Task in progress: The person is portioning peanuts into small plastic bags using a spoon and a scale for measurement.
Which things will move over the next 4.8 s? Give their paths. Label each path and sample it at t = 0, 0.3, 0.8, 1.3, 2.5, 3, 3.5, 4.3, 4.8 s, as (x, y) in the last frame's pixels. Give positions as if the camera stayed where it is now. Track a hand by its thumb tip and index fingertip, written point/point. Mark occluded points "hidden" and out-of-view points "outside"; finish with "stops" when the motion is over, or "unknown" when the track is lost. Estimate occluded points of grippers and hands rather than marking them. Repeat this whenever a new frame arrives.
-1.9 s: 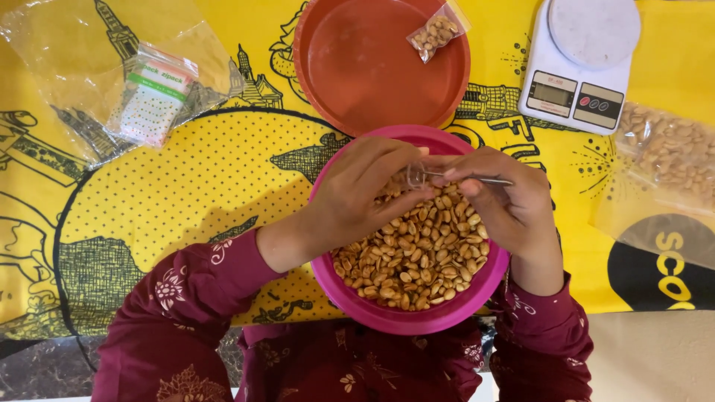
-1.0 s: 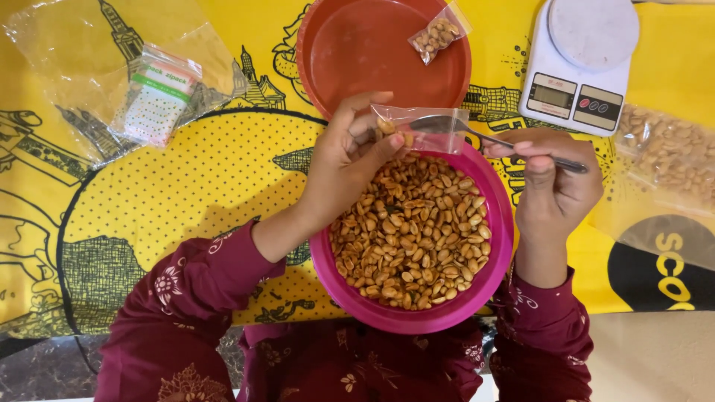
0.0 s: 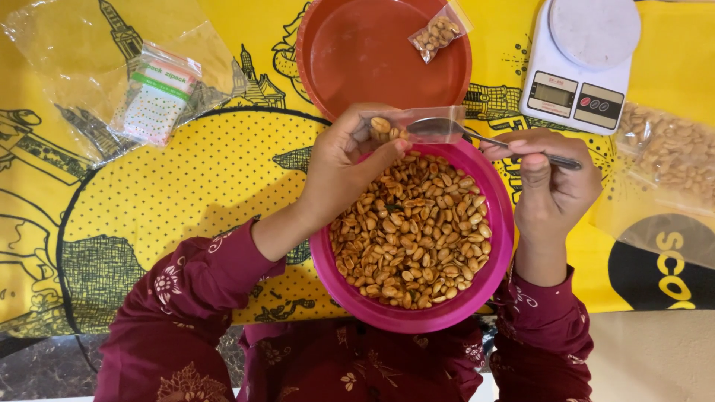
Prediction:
metal spoon: (493, 142) (490, 141) (546, 131) (440, 161) (455, 157) (512, 143) (515, 146) (489, 141) (490, 144)
small clear zip bag: (416, 125) (416, 125) (410, 119) (409, 112) (388, 125) (391, 137) (394, 143) (413, 131) (408, 134)
left hand: (404, 145)/(405, 116) (404, 147)/(405, 115) (399, 141)/(400, 115) (378, 119)/(395, 111) (406, 154)/(391, 92) (413, 167)/(403, 102) (415, 164)/(411, 118) (407, 151)/(398, 92) (408, 151)/(400, 106)
right hand: (533, 155)/(515, 143) (530, 154)/(514, 143) (600, 137)/(583, 134) (453, 160)/(441, 159) (480, 145)/(470, 150) (554, 133)/(543, 139) (558, 137)/(546, 144) (531, 149)/(514, 146) (529, 157)/(509, 146)

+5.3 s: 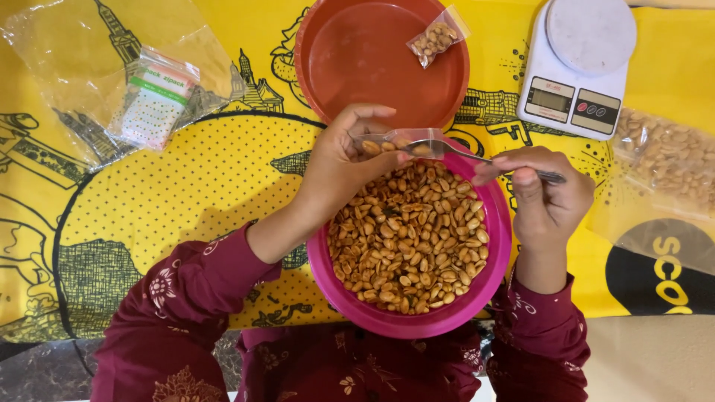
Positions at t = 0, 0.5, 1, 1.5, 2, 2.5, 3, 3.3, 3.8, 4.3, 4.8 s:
metal spoon: (484, 160) (494, 157) (485, 154) (474, 153) (477, 146) (476, 147) (468, 151) (475, 149) (484, 143) (468, 183) (484, 182)
small clear zip bag: (402, 145) (404, 145) (407, 143) (409, 141) (413, 139) (413, 139) (410, 142) (416, 143) (415, 136) (398, 195) (397, 186)
left hand: (403, 156)/(395, 115) (406, 158)/(400, 124) (405, 155)/(400, 126) (399, 146)/(398, 116) (397, 146)/(399, 116) (395, 142)/(399, 132) (394, 143)/(398, 133) (396, 146)/(406, 133) (391, 139)/(401, 129) (408, 171)/(393, 188) (408, 173)/(397, 186)
right hand: (519, 171)/(498, 160) (534, 168)/(513, 157) (523, 167)/(503, 156) (510, 165)/(492, 155) (520, 156)/(499, 151) (518, 159)/(497, 152) (506, 160)/(485, 154) (514, 158)/(493, 150) (521, 155)/(501, 145) (501, 187)/(480, 179) (521, 192)/(500, 184)

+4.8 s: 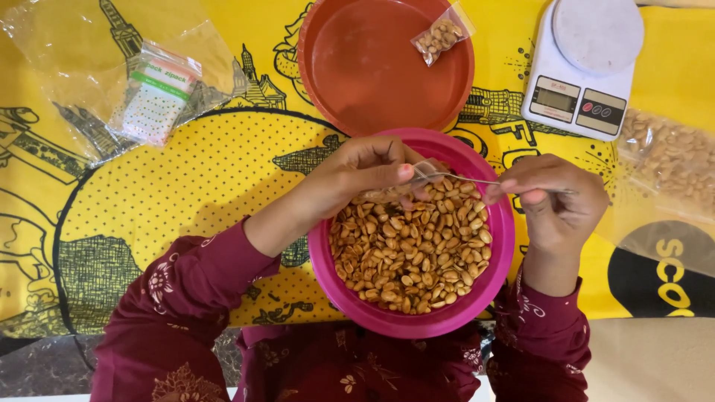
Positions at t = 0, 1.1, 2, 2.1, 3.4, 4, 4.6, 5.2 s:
metal spoon: (489, 182) (437, 172) (519, 160) (517, 161) (531, 154) (469, 162) (510, 150) (463, 174)
small clear zip bag: (402, 185) (392, 151) (398, 184) (398, 185) (396, 170) (393, 162) (396, 169) (396, 181)
left hand: (414, 172)/(402, 185) (394, 142)/(404, 124) (409, 172)/(426, 161) (410, 172)/(426, 162) (403, 153)/(416, 157) (395, 135)/(415, 148) (405, 148)/(418, 150) (409, 156)/(422, 163)
right hand: (527, 193)/(506, 184) (451, 170)/(437, 176) (575, 152)/(551, 159) (572, 154)/(549, 160) (602, 157)/(557, 152) (488, 142)/(469, 159) (563, 124)/(535, 136) (501, 171)/(479, 170)

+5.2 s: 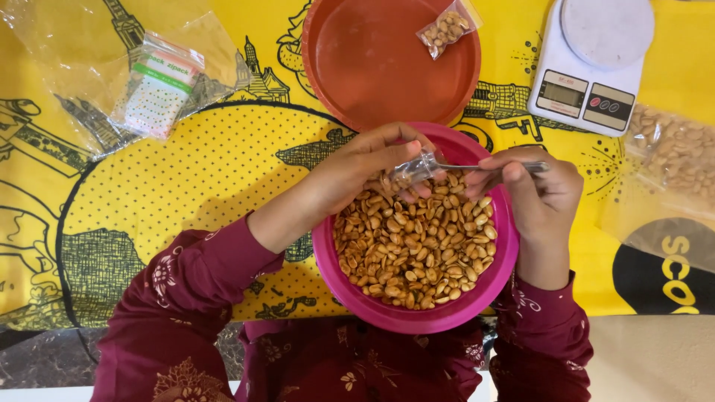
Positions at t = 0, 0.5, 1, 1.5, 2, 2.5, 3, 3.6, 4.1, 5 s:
metal spoon: (471, 168) (491, 159) (462, 160) (467, 160) (522, 146) (511, 151) (496, 159) (491, 169) (517, 158) (450, 173)
small clear zip bag: (403, 174) (409, 172) (403, 160) (400, 160) (400, 159) (406, 169) (408, 167) (402, 172) (405, 172) (401, 161)
left hand: (418, 149)/(430, 156) (418, 150)/(431, 157) (409, 138)/(424, 141) (407, 135)/(422, 143) (408, 136)/(422, 140) (417, 143)/(425, 155) (414, 139)/(430, 154) (414, 146)/(433, 155) (416, 146)/(427, 159) (404, 131)/(427, 140)
right hand: (511, 165)/(488, 164) (538, 161)/(513, 156) (481, 150)/(468, 158) (483, 145)/(470, 159) (568, 121)/(548, 135) (557, 145)/(538, 152) (531, 166)/(513, 159) (539, 174)/(515, 167) (572, 162)/(548, 156) (463, 167)/(450, 173)

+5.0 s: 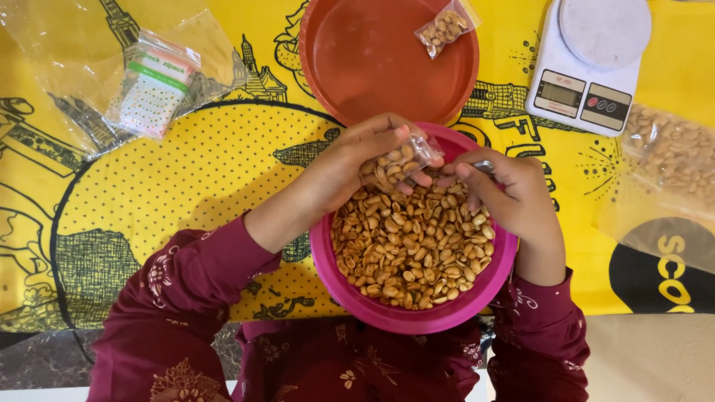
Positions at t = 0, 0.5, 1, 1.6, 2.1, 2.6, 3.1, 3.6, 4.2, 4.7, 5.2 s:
metal spoon: (449, 173) (464, 172) (531, 159) (489, 171) (494, 171) (469, 160) (457, 169) (500, 171) (505, 162) (500, 166) (506, 164)
left hand: (403, 131)/(426, 140) (404, 130)/(425, 138) (413, 144)/(423, 153) (412, 140)/(437, 157) (413, 140)/(440, 153) (395, 116)/(430, 151) (396, 121)/(425, 144) (406, 135)/(420, 147) (414, 146)/(431, 155) (411, 138)/(436, 155) (410, 136)/(434, 163)
right hand: (462, 167)/(449, 173) (494, 149)/(479, 160) (586, 138)/(564, 151) (521, 178)/(506, 171) (538, 180)/(518, 173) (490, 155)/(477, 160) (478, 156)/(468, 166) (542, 143)/(529, 156) (551, 161)/(532, 166) (545, 177)/(525, 169) (557, 170)/(534, 164)

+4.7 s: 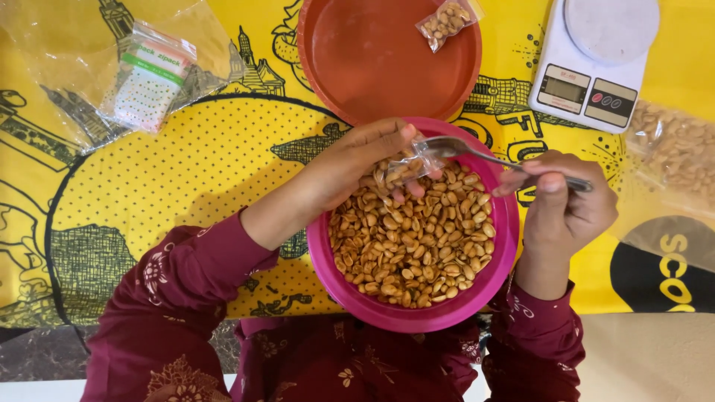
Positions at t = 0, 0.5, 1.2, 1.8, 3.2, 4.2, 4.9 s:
metal spoon: (503, 163) (509, 160) (544, 151) (464, 164) (461, 175) (492, 169) (521, 177)
small clear zip bag: (404, 166) (401, 165) (409, 159) (398, 154) (397, 157) (404, 171) (399, 175)
left hand: (411, 134)/(437, 152) (410, 131)/(435, 159) (422, 164)/(434, 156) (400, 121)/(437, 141) (406, 128)/(437, 125) (412, 140)/(440, 164) (411, 143)/(435, 176)
right hand: (549, 174)/(528, 166) (561, 167)/(537, 161) (600, 151)/(582, 157) (479, 154)/(465, 161) (489, 151)/(474, 162) (532, 181)/(516, 173) (578, 197)/(545, 176)

